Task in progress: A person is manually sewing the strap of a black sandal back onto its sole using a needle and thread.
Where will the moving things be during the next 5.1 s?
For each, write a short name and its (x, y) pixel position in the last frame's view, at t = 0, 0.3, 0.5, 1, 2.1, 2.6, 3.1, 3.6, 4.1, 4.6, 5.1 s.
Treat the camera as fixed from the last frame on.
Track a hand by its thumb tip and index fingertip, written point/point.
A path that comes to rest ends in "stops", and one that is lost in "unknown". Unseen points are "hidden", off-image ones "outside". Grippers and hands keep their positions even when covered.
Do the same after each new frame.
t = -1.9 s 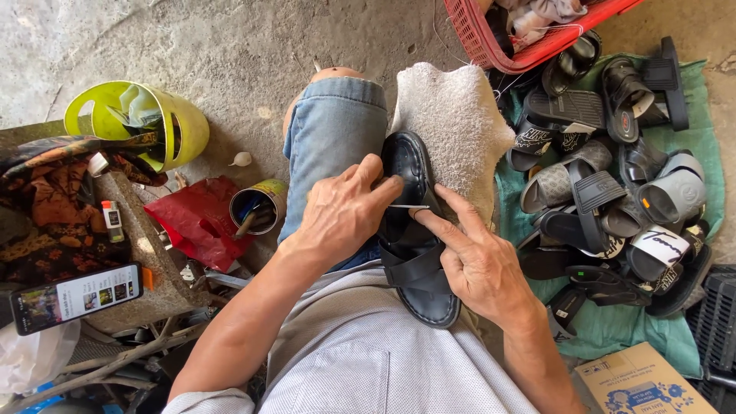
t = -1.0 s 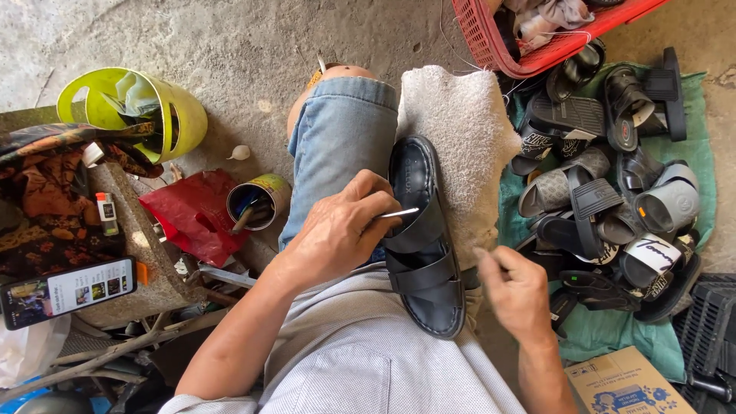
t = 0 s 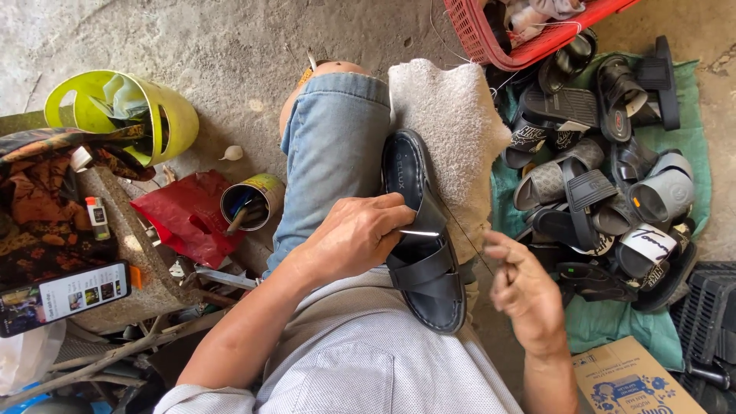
black strap sandal: (422, 236) (422, 234) (422, 234) (433, 229) (488, 223) (490, 222) (446, 229) (402, 238) (398, 238) (384, 241) (317, 155)
sewing awl needle: (416, 232) (418, 234) (417, 233) (418, 215) (442, 195) (448, 191) hidden hidden hidden (371, 170) hidden
left hand: (393, 233)/(402, 226) (395, 235)/(403, 228) (395, 234)/(407, 226) (402, 224)/(413, 214) (408, 221)/(434, 197) (412, 218)/(444, 192) (389, 209)/(423, 185) (364, 201)/(395, 193) (365, 198)/(387, 189) (314, 210)/(350, 178) (275, 167)/(298, 145)
right hand: (498, 297)/(495, 269) (442, 347)/(461, 265) (436, 346)/(452, 285) (463, 307)/(456, 265) (550, 249)/(551, 226) (540, 265)/(556, 228) (450, 290)/(450, 274) (407, 293)/(427, 229) (404, 297)/(429, 230) (427, 302)/(430, 251) (491, 201)/(509, 159)

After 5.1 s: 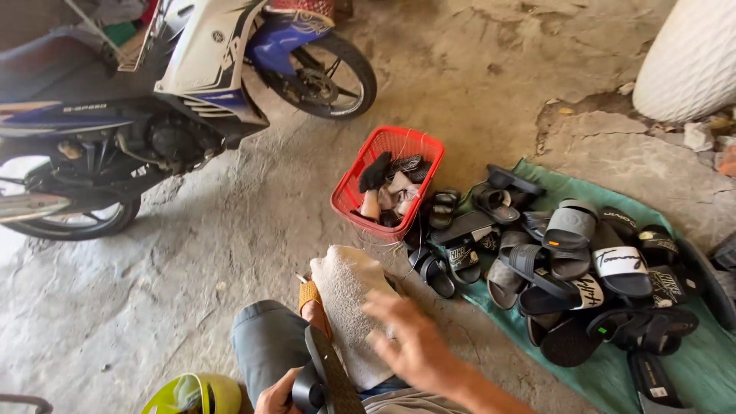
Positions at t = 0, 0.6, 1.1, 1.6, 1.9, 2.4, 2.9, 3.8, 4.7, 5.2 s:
black strap sandal: (323, 374) (326, 378) (348, 394) (364, 389) (366, 383) (374, 332) (374, 342) hidden hidden (407, 339)
sewing awl needle: hidden hidden hidden hidden hidden hidden hidden (319, 365) (327, 342) (330, 362)
left hand: (299, 398)/(307, 373) (306, 399)/(313, 375) (322, 404)/(334, 376) (328, 395)/(330, 383) (329, 394)/(332, 379) (333, 368)/(333, 353) (346, 351)/(349, 343) (324, 361)/(317, 383) (332, 344)/(338, 344) (335, 365)/(335, 357)
right hand: (376, 333)/(369, 307) (358, 378)/(356, 383) (369, 366)/(358, 354) (379, 355)/(367, 341) (383, 349)/(369, 332) (409, 304)/(379, 287) (397, 321)/(367, 313) unknown

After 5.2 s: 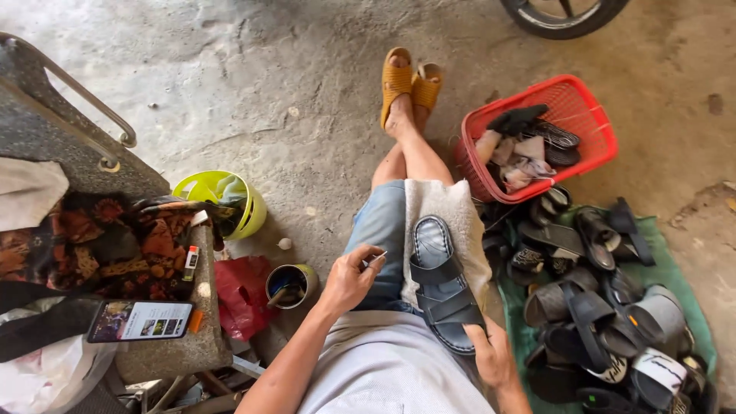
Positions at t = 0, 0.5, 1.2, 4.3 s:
black strap sandal: (444, 285) (466, 293) (458, 268) hidden
left hand: (381, 263)/(381, 256) (379, 272)/(379, 269) (273, 244)/(269, 227) outside
right hand: (469, 325)/(459, 321) (480, 347)/(473, 337) (474, 327)/(471, 324) unknown

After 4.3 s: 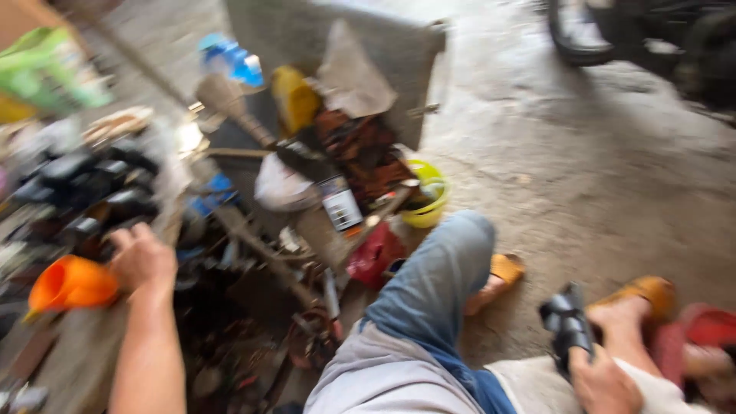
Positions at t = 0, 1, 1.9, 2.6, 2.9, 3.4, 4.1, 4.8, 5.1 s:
black strap sandal: hidden outside outside outside (574, 407) (578, 396) (562, 401) stops
sewing awl needle: hidden (558, 367) (568, 400) (563, 390) (556, 343) (553, 346) (547, 356) (547, 374) (558, 377)
left hand: (158, 242)/(151, 237) (583, 387)/(596, 386) (563, 383)/(574, 390) (564, 395)/(568, 388) (557, 364)/(559, 364) (555, 358)/(559, 359) (543, 356)/(551, 370) (538, 364)/(551, 379) (553, 369)/(573, 386)

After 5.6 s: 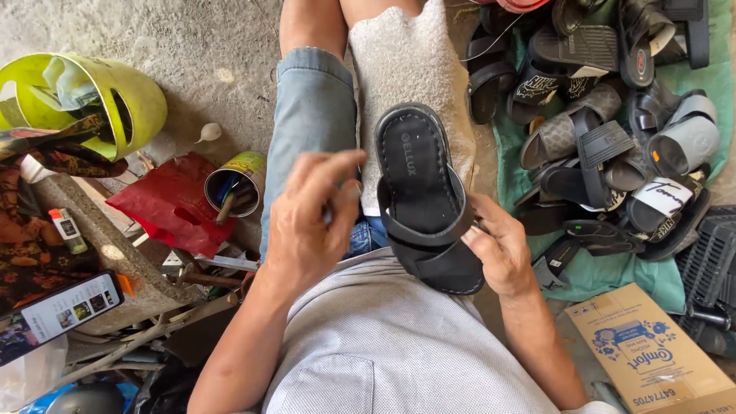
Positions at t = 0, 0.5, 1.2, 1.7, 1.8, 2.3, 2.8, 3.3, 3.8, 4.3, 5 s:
black strap sandal: (425, 201) (424, 195) (421, 194) (416, 183) (416, 181) (408, 186) (394, 211) (397, 213) (406, 218) (413, 222) (401, 219)
sewing awl needle: (393, 193) (413, 180) (415, 182) (380, 186) (382, 186) (389, 182) (408, 172) (410, 175) (365, 193) (321, 210) (360, 194)
black sewing thread: hidden hidden hidden hidden hidden (497, 183) (465, 169) (442, 184) hidden hidden hidden
left hand: (350, 190)/(364, 159) (379, 213)/(397, 189) (379, 211)/(400, 186) (362, 207)/(387, 186) (363, 207)/(392, 183) (372, 198)/(402, 182) (348, 201)/(380, 173) (358, 204)/(386, 175) (357, 208)/(358, 202) (331, 209)/(307, 220) (360, 200)/(342, 218)
right hand: (464, 231)/(447, 199) (460, 210)/(441, 187) (455, 226)/(449, 188) (421, 234)/(435, 181) (424, 233)/(437, 181) (416, 229)/(436, 178) (515, 151)/(526, 147) (465, 209)/(461, 201) (446, 193)/(426, 149) (428, 190)/(408, 170) (450, 243)/(437, 245)

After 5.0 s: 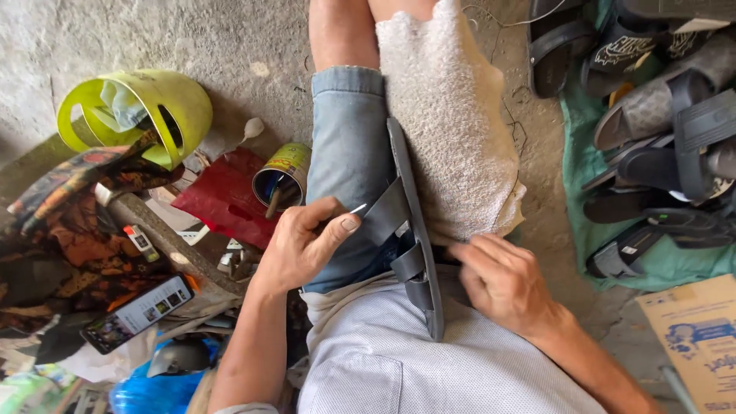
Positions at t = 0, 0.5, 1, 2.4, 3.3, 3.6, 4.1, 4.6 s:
black strap sandal: (409, 228) (402, 227) (468, 178) (468, 184) (425, 199) (412, 212) (417, 206) (418, 208)
sewing awl needle: (357, 209) (357, 201) (391, 186) (432, 182) (368, 170) (369, 177) (374, 165) (372, 171)
left hand: (355, 217)/(341, 233) (344, 202)/(336, 232) (377, 191)/(372, 209) (410, 176)/(419, 164) (384, 194)/(385, 193) (377, 204)/(386, 189) (381, 198)/(387, 195) (387, 183)/(389, 196)
right hand: (462, 256)/(449, 257) (413, 315)/(430, 235) (555, 210)/(521, 185) (572, 209)/(541, 200) (468, 252)/(468, 257) (625, 210)/(610, 212) (457, 328)/(470, 218) (448, 314)/(469, 273)

